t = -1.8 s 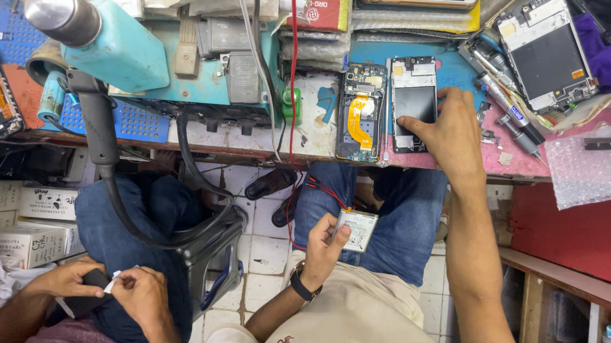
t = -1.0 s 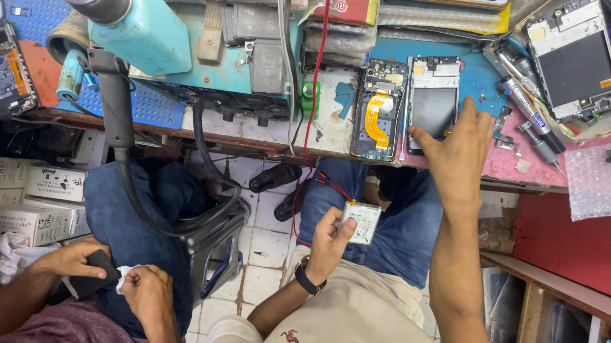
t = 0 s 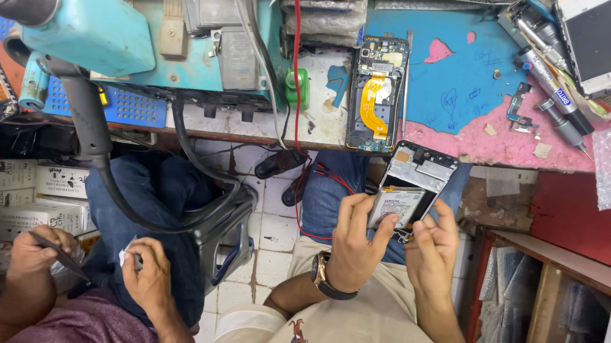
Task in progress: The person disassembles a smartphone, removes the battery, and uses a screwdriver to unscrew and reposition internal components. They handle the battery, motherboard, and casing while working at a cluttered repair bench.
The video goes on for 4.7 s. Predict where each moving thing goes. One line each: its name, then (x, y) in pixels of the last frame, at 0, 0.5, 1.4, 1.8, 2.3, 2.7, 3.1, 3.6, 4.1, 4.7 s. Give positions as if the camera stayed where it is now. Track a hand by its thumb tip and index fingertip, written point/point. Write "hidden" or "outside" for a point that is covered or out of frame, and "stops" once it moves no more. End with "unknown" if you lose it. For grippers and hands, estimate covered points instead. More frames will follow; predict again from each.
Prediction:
phone display frame: (412, 189) (405, 188) (372, 207) (373, 218) (372, 212) (371, 211) (371, 217) (375, 219) (374, 222) (380, 224)
silver phone battery: (395, 208) (397, 202) (372, 221) (371, 229) (371, 224) (370, 223) (367, 228) (369, 231) (370, 236) (375, 237)
tiny metal phone component: (496, 73) (496, 73) (496, 73) (456, 129) (409, 193) (386, 199) hidden hidden hidden hidden
left hand: (394, 216)/(378, 194) (397, 218)/(375, 186) (365, 215)/(374, 200) (364, 224)/(375, 207) (366, 221)/(373, 209) (368, 223)/(369, 210) (366, 229)/(365, 214) (367, 235)/(369, 219) (366, 233)/(371, 215) (373, 236)/(375, 218)
right hand: (420, 223)/(430, 192) (413, 225)/(421, 196) (409, 210)/(404, 195) (508, 83)/(498, 66) (422, 190)/(417, 179) (393, 204)/(391, 194) (390, 213)/(389, 184) (392, 216)/(387, 201) (403, 212)/(393, 197) (400, 217)/(398, 205)

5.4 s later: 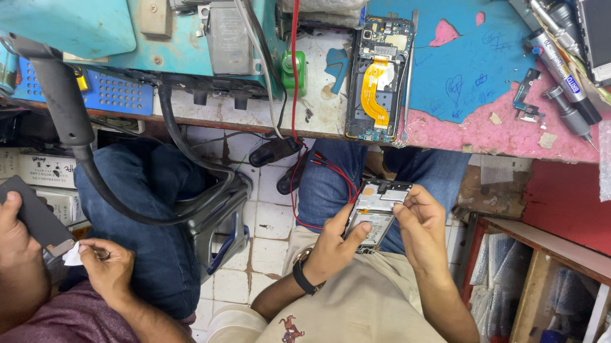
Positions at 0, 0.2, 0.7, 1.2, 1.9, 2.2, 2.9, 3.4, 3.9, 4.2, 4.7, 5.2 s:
phone display frame: (375, 214) (371, 215) (363, 218) (366, 216) (359, 214) (359, 217) (367, 223) (375, 218) (376, 222) (370, 221) (368, 227) (362, 220)
silver phone battery: (370, 227) (367, 227) (359, 230) (360, 229) (355, 226) (356, 228) (366, 235) (371, 230) (376, 235) (375, 231) (448, 222) (552, 253)
left hand: (368, 225)/(370, 205) (362, 223)/(370, 205) (358, 224)/(364, 213) (360, 224)/(365, 213) (350, 218)/(360, 209) (352, 221)/(359, 212) (338, 215)/(369, 200) (352, 224)/(364, 197) (348, 224)/(379, 208) (341, 216)/(375, 203) (342, 220)/(372, 204) (337, 211)/(373, 205)
right hand: (396, 205)/(395, 193) (407, 200)/(399, 183) (513, 150)/(521, 139) (464, 152)/(472, 145) (455, 163)/(463, 151) (407, 181)/(433, 138) (370, 257)/(390, 226) (366, 257)/(366, 240) (367, 268)/(367, 263) (372, 269)/(364, 263) (454, 234)/(482, 212) (605, 309)/outside

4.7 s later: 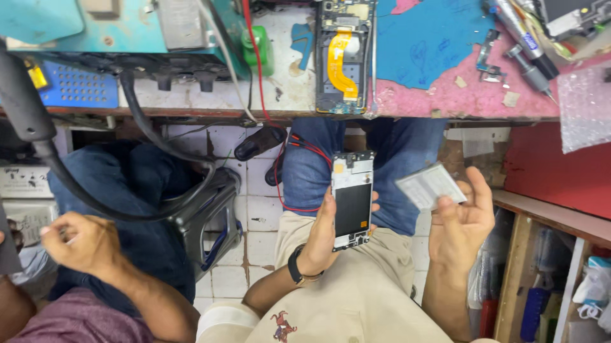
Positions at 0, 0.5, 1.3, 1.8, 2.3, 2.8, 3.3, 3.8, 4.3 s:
phone display frame: (352, 200) (346, 194) (342, 196) (371, 206) (395, 166) (428, 111) (430, 111) (441, 120) (443, 122)
silver phone battery: (431, 188) (534, 207) hidden hidden hidden hidden hidden hidden hidden
left hand: (325, 195)/(355, 178) (321, 187)/(357, 180) (320, 191)/(349, 180) (344, 192)/(384, 194) (367, 150)/(396, 140) (418, 138)/(420, 104) (418, 139)/(416, 99) (428, 147)/(435, 110) (417, 144)/(430, 106)
right hand: (438, 198)/(463, 174) (587, 254)/outside (454, 189)/(451, 190) (407, 183)/(413, 206) (408, 186)/(418, 209) (407, 186)/(417, 209) (407, 185)/(417, 209) (414, 185)/(422, 210) (420, 190)/(428, 215)

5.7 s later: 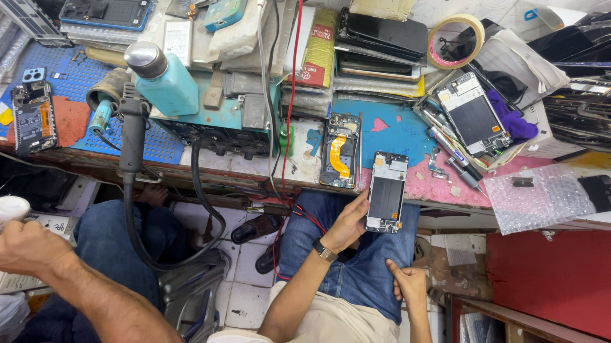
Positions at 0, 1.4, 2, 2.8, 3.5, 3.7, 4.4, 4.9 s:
phone display frame: (387, 191) (385, 193) (386, 190) (390, 194) (389, 196) (389, 198) (389, 203) (384, 206)
left hand: (365, 200)/(378, 185) (365, 201)/(377, 186) (366, 200)/(377, 185) (369, 202)/(382, 186) (367, 203)/(381, 189) (367, 203)/(380, 190) (368, 207)/(379, 196) (366, 211)/(376, 199)
right hand: (388, 260)/(396, 284) (387, 259)/(395, 281) (389, 261)/(397, 284) (385, 264)/(399, 287) (389, 261)/(398, 285) (389, 262)/(396, 285) (395, 259)/(397, 276) (442, 252)/(441, 229)

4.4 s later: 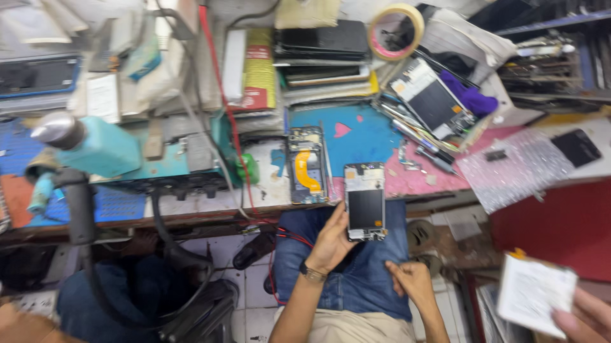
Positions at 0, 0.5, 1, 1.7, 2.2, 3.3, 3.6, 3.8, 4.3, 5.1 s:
phone display frame: (365, 201) (361, 204) (357, 206) (354, 199) (351, 199) (352, 217) (343, 232) (337, 240) (307, 272) (329, 264)
silver phone battery: (536, 295) (536, 295) (427, 227) (370, 218) (363, 214) (364, 230) (354, 246) (347, 255) (315, 287) (342, 281)
left hand: (343, 213)/(353, 196) (343, 217)/(352, 199) (336, 221)/(347, 205) (337, 220)/(346, 203) (334, 218)/(345, 201) (332, 232)/(341, 213) (329, 249)/(333, 234) (328, 254)/(330, 244) (300, 283)/(303, 270) (315, 277)/(320, 269)
right hand: (390, 250)/(397, 267) (428, 244)/(422, 216) (419, 229)/(424, 217) (355, 230)/(374, 218) (363, 221)/(359, 211) (364, 237)/(373, 216) (354, 247)/(355, 236) (348, 256)/(348, 245) (357, 257)/(355, 248) (342, 263)/(340, 262)

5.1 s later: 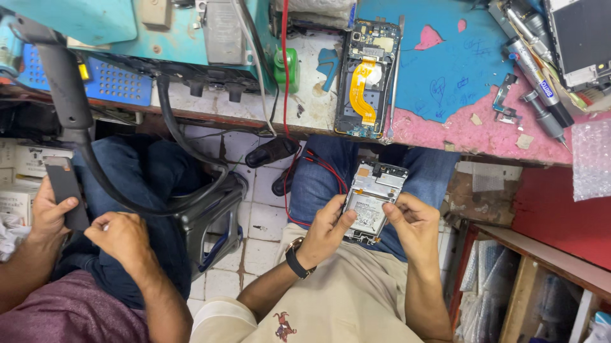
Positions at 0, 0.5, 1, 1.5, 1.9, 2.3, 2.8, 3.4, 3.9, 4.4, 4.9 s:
phone display frame: (372, 202) (366, 206) (353, 203) (352, 199) (338, 192) (380, 171) (398, 188) (393, 188) (392, 187) (395, 203) (400, 222)
silver phone battery: (367, 213) (363, 217) (352, 215) (351, 211) (338, 204) (374, 183) (391, 199) (386, 198) (384, 199) (385, 215) (399, 236)
motherboard with orange flex cable: (370, 55) (370, 55) (383, 50) (384, 49) (447, 92) (420, 201) (432, 179) (440, 186) (439, 180) (418, 181) (407, 197)
left hand: (354, 213)/(359, 204) (354, 216)/(356, 195) (341, 213)/(344, 192) (339, 210)/(344, 190) (318, 205)/(328, 178) (339, 167)/(371, 153) (356, 183)/(389, 166) (352, 181)/(385, 165) (350, 181)/(383, 166) (356, 210)/(383, 186) (373, 240)/(388, 203)
right hand: (387, 206)/(383, 202) (407, 179)/(397, 175) (393, 70)/outside (394, 66)/(398, 7) (449, 108)/(485, 52) (435, 218)/(460, 167) (445, 205)/(480, 152) (449, 212)/(491, 159) (447, 204)/(490, 151) (432, 200)/(466, 159) (423, 222)/(441, 187)

